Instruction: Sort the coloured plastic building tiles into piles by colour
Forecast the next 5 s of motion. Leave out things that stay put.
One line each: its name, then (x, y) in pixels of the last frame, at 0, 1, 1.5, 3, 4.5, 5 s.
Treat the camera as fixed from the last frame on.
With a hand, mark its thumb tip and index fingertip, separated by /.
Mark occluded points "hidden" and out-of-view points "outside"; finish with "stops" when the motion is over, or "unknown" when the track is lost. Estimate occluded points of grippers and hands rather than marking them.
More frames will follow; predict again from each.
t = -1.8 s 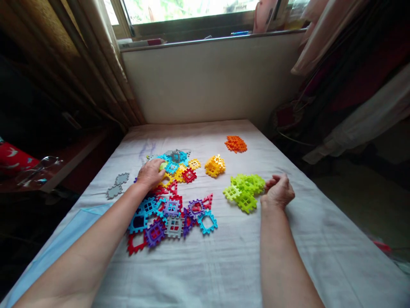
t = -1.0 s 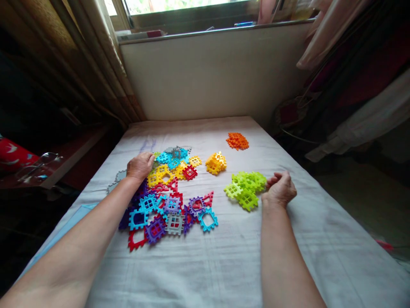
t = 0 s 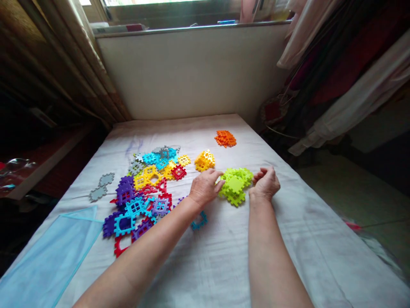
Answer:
lime green tile: hidden hidden hidden (137, 165) (140, 165) (218, 176)
left hand: (223, 182)/(225, 177) (135, 173)/(130, 174) (142, 175)/(134, 171) (206, 173)/(210, 173) (143, 167)/(140, 169) (212, 181)/(210, 183)

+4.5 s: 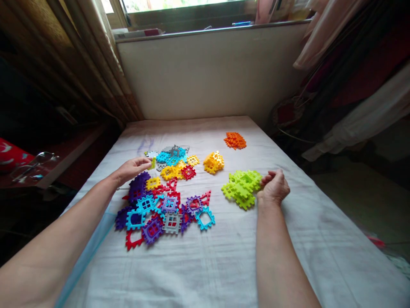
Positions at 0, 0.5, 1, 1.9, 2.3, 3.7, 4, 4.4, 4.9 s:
lime green tile: (152, 163) (229, 177) (247, 177) hidden hidden hidden hidden hidden hidden
lime green tile: hidden hidden hidden hidden (148, 162) (234, 182) hidden hidden hidden
pile of lime green tiles: (242, 187) (242, 187) (242, 187) (242, 187) (242, 187) (242, 187) (237, 183) (245, 174) (250, 162)
left hand: (155, 164)/(151, 167) (222, 181)/(220, 183) (247, 182)/(247, 177) (150, 159)/(146, 164) (149, 165)/(147, 162) (228, 189)/(230, 182) (182, 199)/(187, 192) (174, 202)/(178, 194) (173, 198)/(176, 192)
right hand: (277, 170)/(270, 173) (278, 168)/(270, 172) (279, 168)/(270, 172) (275, 169)/(267, 173) (274, 170)/(266, 172) (277, 168)/(268, 169) (228, 185)/(233, 173) (231, 179)/(236, 167) (244, 153)/(252, 145)

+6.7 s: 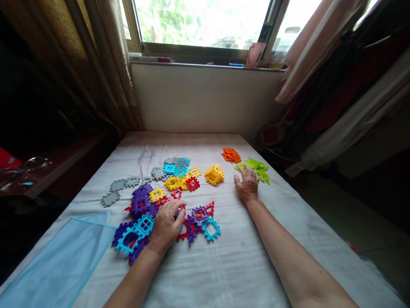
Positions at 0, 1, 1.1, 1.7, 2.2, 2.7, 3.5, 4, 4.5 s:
heap of mixed colour tiles: (159, 224) (165, 215) stops
yellow tile: hidden hidden hidden (185, 182) (185, 182) (185, 182) (216, 170) (219, 174) (214, 173)
left hand: (182, 210)/(186, 206) (172, 225)/(161, 207) (168, 219)/(161, 204) (143, 199)/(146, 193) (95, 195)/(111, 186) (101, 194)/(112, 187) stops
right hand: (236, 175)/(236, 167) (189, 205)/(190, 198) (189, 204)/(189, 197) (198, 193)/(192, 188) (195, 183)/(193, 187) (188, 186)/(190, 181) (222, 167)/(225, 171) (228, 170)/(227, 173) (223, 168)/(222, 170)

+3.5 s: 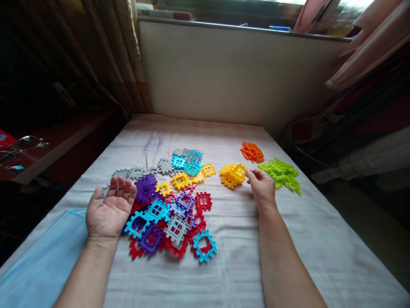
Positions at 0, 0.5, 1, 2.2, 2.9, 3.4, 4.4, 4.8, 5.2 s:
yellow solid tile: (197, 177) (197, 177) (197, 177) (194, 179) (194, 179) (209, 183) (218, 179) (241, 172) (239, 182)
right hand: (245, 168)/(246, 172) (250, 172)/(247, 173) (245, 170)/(242, 170) (195, 187)/(193, 182) (197, 186)/(195, 178) (229, 170)/(227, 162) (212, 176)/(211, 178) (249, 168)/(245, 167) (248, 171)/(244, 170)

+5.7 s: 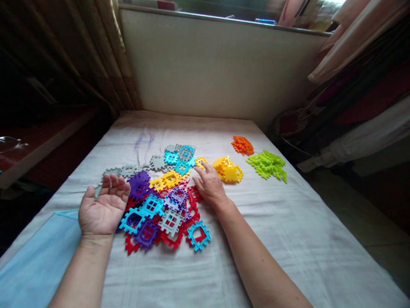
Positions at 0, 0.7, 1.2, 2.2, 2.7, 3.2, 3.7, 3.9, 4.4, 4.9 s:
yellow window tile: (201, 162) (202, 162) (197, 170) (214, 160) (230, 164) (227, 165) (227, 165) hidden hidden hidden
yellow window tile: hidden hidden hidden hidden hidden (179, 176) (179, 176) (181, 176) (185, 175) (193, 175)
right hand: (195, 176)/(193, 168) (190, 176)/(197, 168) (193, 174)/(195, 177) (221, 156)/(219, 160) (238, 161)/(235, 170) (230, 156)/(227, 155) (194, 177)/(189, 178) (193, 177)/(184, 173) (193, 177)/(188, 177) (192, 180)/(194, 174)

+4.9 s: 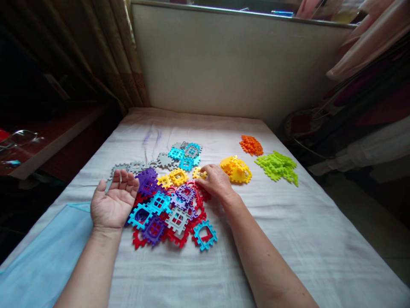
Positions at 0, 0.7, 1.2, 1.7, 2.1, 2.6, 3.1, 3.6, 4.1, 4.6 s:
yellow window tile: (200, 174) (230, 162) (232, 163) (235, 165) hidden hidden hidden hidden hidden hidden
yellow frame tile: (179, 177) (179, 177) (179, 177) (179, 177) (181, 175) (232, 155) (234, 163) stops
yellow tile: (165, 181) (165, 181) (165, 181) (165, 181) (165, 181) (165, 181) (165, 181) (165, 181) (164, 181) (175, 178)
right hand: (198, 179)/(200, 173) (229, 171)/(224, 169) (221, 165)/(217, 165) (187, 183)/(181, 180) (189, 181)/(184, 179) (237, 164)/(232, 161) (243, 169)/(237, 167) (229, 164)/(225, 162) (168, 187)/(161, 179) (176, 184)/(173, 170)

